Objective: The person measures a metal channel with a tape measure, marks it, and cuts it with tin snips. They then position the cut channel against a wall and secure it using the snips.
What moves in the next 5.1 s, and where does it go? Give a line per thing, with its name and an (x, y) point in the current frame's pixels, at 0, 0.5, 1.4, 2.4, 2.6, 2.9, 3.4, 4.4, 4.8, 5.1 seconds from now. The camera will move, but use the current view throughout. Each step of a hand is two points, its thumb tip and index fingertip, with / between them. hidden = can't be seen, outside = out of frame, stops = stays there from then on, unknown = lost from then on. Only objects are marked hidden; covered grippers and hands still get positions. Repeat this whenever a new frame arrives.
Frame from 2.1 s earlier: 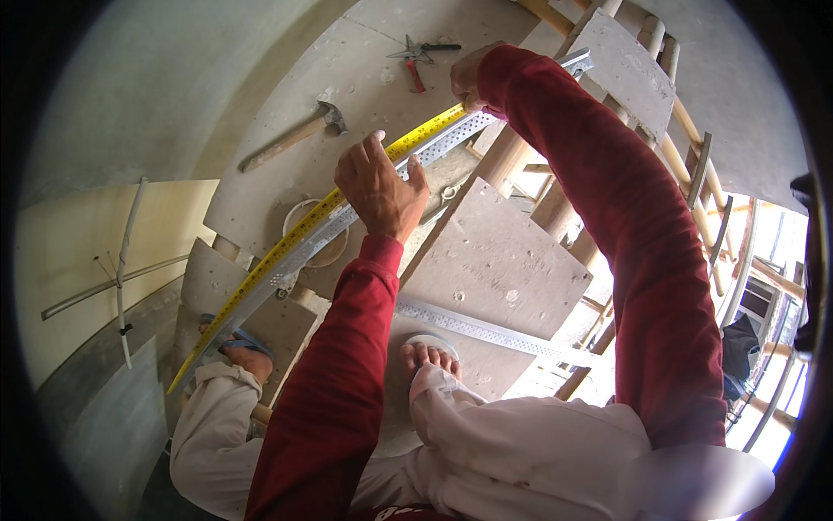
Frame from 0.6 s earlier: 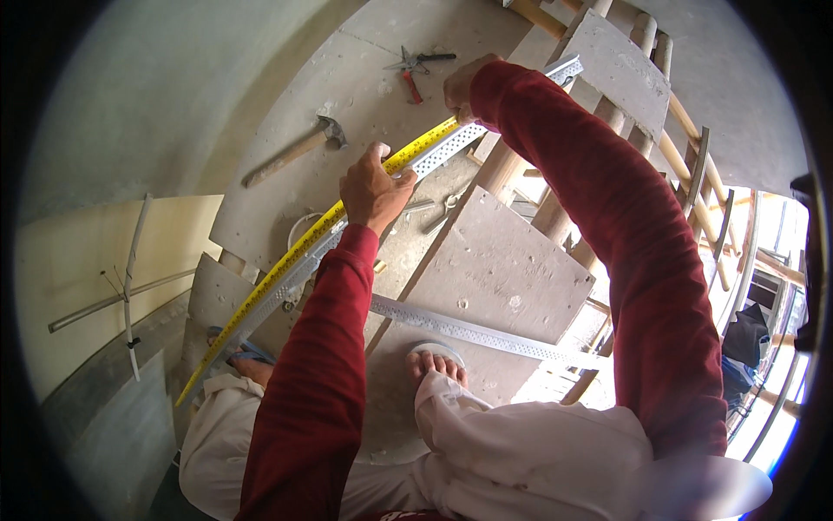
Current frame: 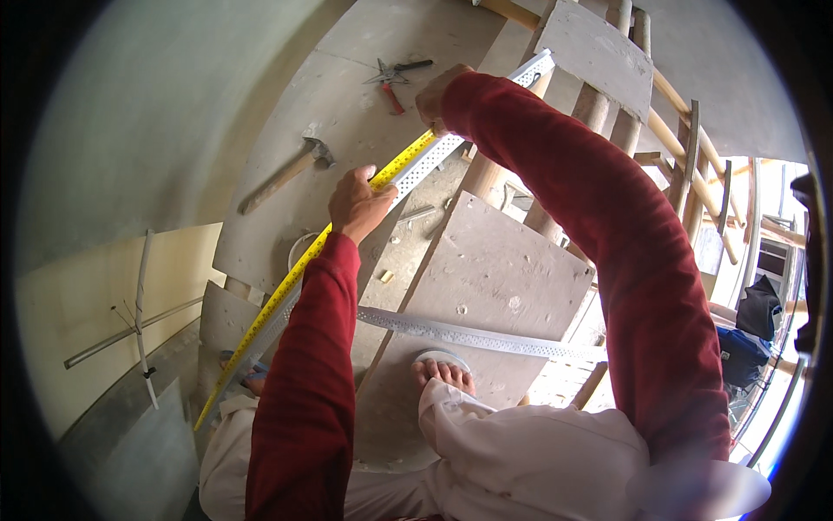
yellow tape measure with green and pink case: (401, 160) (401, 160) (403, 156) (397, 158) (386, 155) (361, 155) (344, 158) (385, 150) stops
long perforated metal channel: (404, 184) (399, 187) (392, 195) (389, 194) (378, 193) (354, 187) (331, 196) stops
tin snips with red and black handles: (389, 76) (389, 76) (389, 76) (389, 76) (389, 76) (389, 76) (389, 76) (389, 76) (397, 72) (372, 62)
left hand: (389, 185)/(366, 169) (388, 187)/(372, 179) (389, 184)/(385, 185) (383, 183)/(378, 187) (371, 176)/(364, 178) (350, 176)/(349, 179) (330, 184)/(326, 183) (327, 196)/(321, 192) (328, 197)/(325, 198) (328, 197)/(324, 198)
right hand: (436, 122)/(435, 117) (437, 127)/(435, 121) (436, 125)/(431, 119) (437, 130)/(433, 124) (420, 117)/(420, 116) (397, 119)/(400, 119) (369, 143)/(363, 128) (385, 87)/(391, 79) (388, 95)/(394, 93) (371, 75)/(375, 71)

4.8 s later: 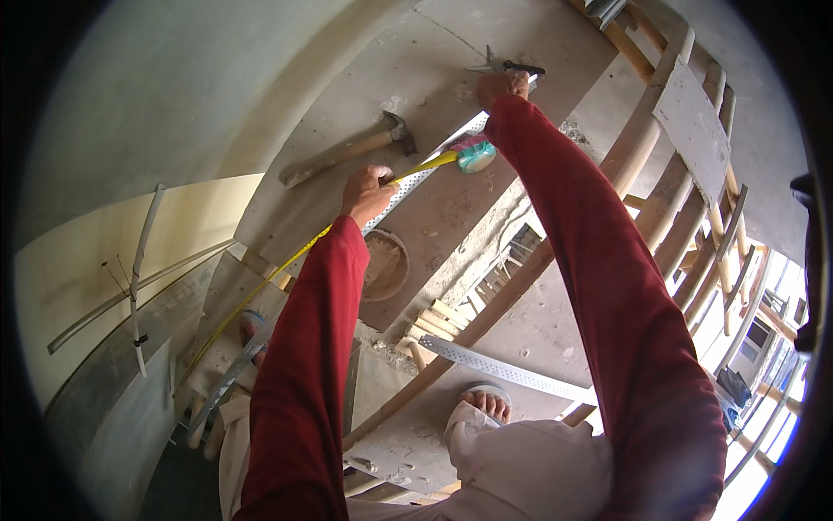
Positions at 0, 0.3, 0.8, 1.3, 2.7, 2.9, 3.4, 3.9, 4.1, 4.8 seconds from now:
tin snips with red and black handles: (497, 66) (477, 47) (537, 105) (600, 302) (453, 214) (454, 220) (434, 219) stops
right hand: (485, 89)/(488, 87) (476, 63)/(479, 58) (558, 134)/(538, 116) (614, 313)/(606, 295) (465, 230)/(469, 229) (462, 236)/(466, 234) (433, 235)/(444, 229) (435, 240)/(447, 235) (432, 238)/(446, 233) (432, 233)/(444, 232)

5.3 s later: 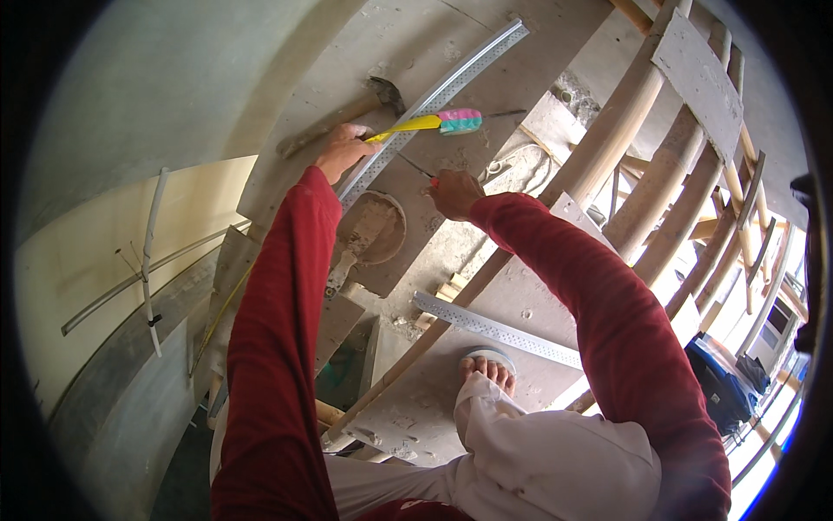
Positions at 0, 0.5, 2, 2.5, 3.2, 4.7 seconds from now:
yellow tape measure with green and pink case: (459, 121) (459, 122) (458, 122) (458, 120) (459, 121) (448, 100)
long perforated metal channel: (380, 159) (380, 159) (381, 158) (379, 159) (377, 158) (228, 326)
tin snips with red and black handles: (431, 178) (426, 178) (426, 178) (426, 178) (427, 177) (436, 88)
right hand: (427, 189)/(440, 188) (421, 191)/(436, 189) (422, 187)/(435, 188) (421, 184)/(436, 188) (420, 185)/(435, 190) (440, 115)/(461, 90)

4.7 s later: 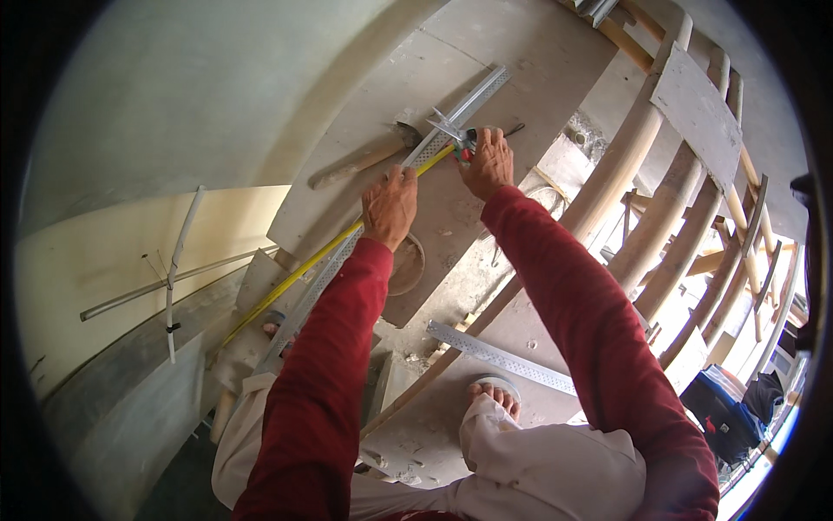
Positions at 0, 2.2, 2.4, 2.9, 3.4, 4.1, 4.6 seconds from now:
yellow tape measure with green and pink case: (466, 147) (455, 145) (433, 169) (446, 153) (429, 162) (380, 213) (346, 238)
tin snips with red and black handles: (456, 135) (442, 124) (421, 147) (435, 135) (423, 143) (376, 194) (339, 226)
left hand: (408, 185)/(406, 180) (377, 203)/(376, 202) (397, 194)/(397, 194) (363, 209)/(360, 210) (352, 222)/(353, 213) (349, 236)/(347, 229) (273, 274)/(275, 268)
right hand: (459, 160)/(477, 138) (457, 155)/(480, 123) (436, 180)/(457, 142) (449, 170)/(464, 129) (439, 175)/(452, 145) (378, 226)/(391, 187) (347, 250)/(358, 211)

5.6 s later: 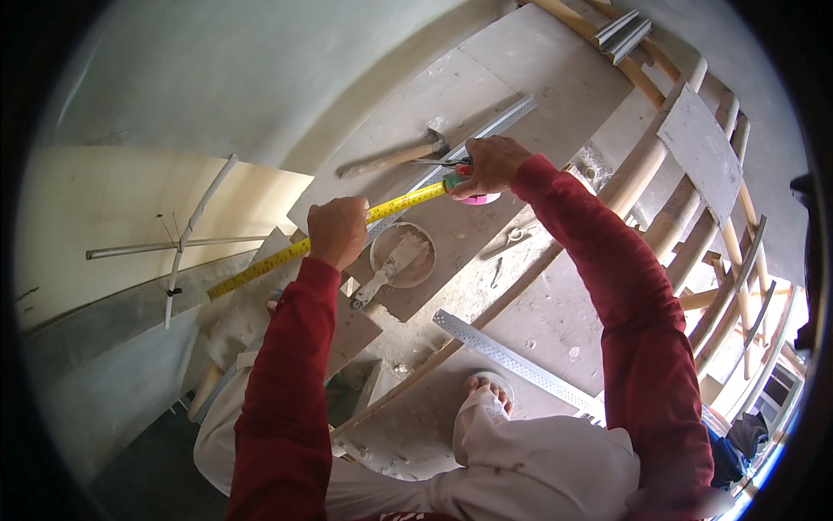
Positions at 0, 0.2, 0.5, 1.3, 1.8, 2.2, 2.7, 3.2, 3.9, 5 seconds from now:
yellow tape measure with green and pink case: (457, 184) (464, 182) (488, 177) (473, 178) (473, 178) (451, 194) (445, 199) (437, 207) (520, 164) (519, 165)
long perforated metal channel: (376, 229) (376, 229) (376, 229) (376, 229) (376, 229) (376, 229) (376, 229) (376, 229) (388, 215) (337, 162)
tin snips with red and black handles: (456, 164) (457, 163) (489, 156) (473, 155) (475, 158) (449, 172) (453, 177) (436, 188) (528, 154) (477, 206)
left hand: (362, 215)/(360, 219) (384, 215)/(384, 215) (369, 221)/(369, 217) (364, 232)/(355, 236) (369, 225)/(362, 232) (417, 212)/(407, 212) (407, 220)/(399, 217) (416, 212)/(411, 192) (387, 224)/(368, 215) (323, 173)/(303, 200)
right hand: (459, 197)/(477, 173) (467, 194)/(482, 169) (488, 187)/(506, 165) (474, 191)/(491, 162) (473, 190)/(493, 166) (456, 205)/(474, 178) (451, 215)/(468, 186) (446, 225)/(463, 193) (513, 175)/(540, 152) (472, 240)/(477, 218)

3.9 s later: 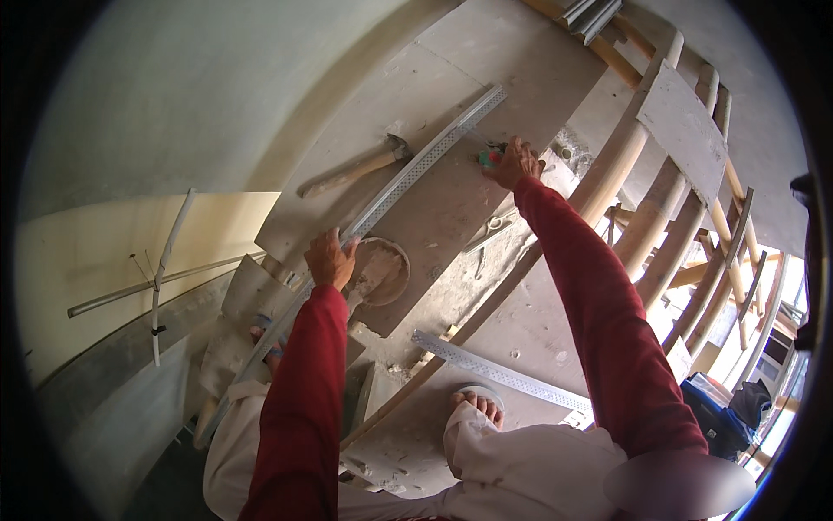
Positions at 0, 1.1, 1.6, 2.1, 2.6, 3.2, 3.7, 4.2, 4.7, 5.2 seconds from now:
long perforated metal channel: (357, 229) (282, 201) (192, 268) (382, 313) (387, 270) (294, 332) (283, 342) (287, 337) (291, 326) (285, 331)
tin snips with red and black handles: (498, 148) (440, 227) (457, 269) (585, 209) (542, 257) (390, 354) (366, 351) (369, 329) (367, 320) (363, 307)
left hand: (356, 239)/(337, 231) (268, 216)/(256, 243) (188, 298)/(192, 321) (370, 347)/(330, 368) (381, 283)/(354, 282) (278, 363)/(258, 344) (272, 374)/(256, 351) (274, 363)/(258, 348) (278, 353)/(268, 342) (275, 352)/(266, 358)
right hand: (484, 173)/(511, 145) (438, 265)/(442, 239) (445, 314)/(443, 281) (505, 228)/(501, 235) (500, 307)/(509, 291) (396, 396)/(399, 370) (376, 389)/(380, 364) (379, 361)/(387, 341) (362, 350)/(375, 330) (356, 330)/(371, 314)

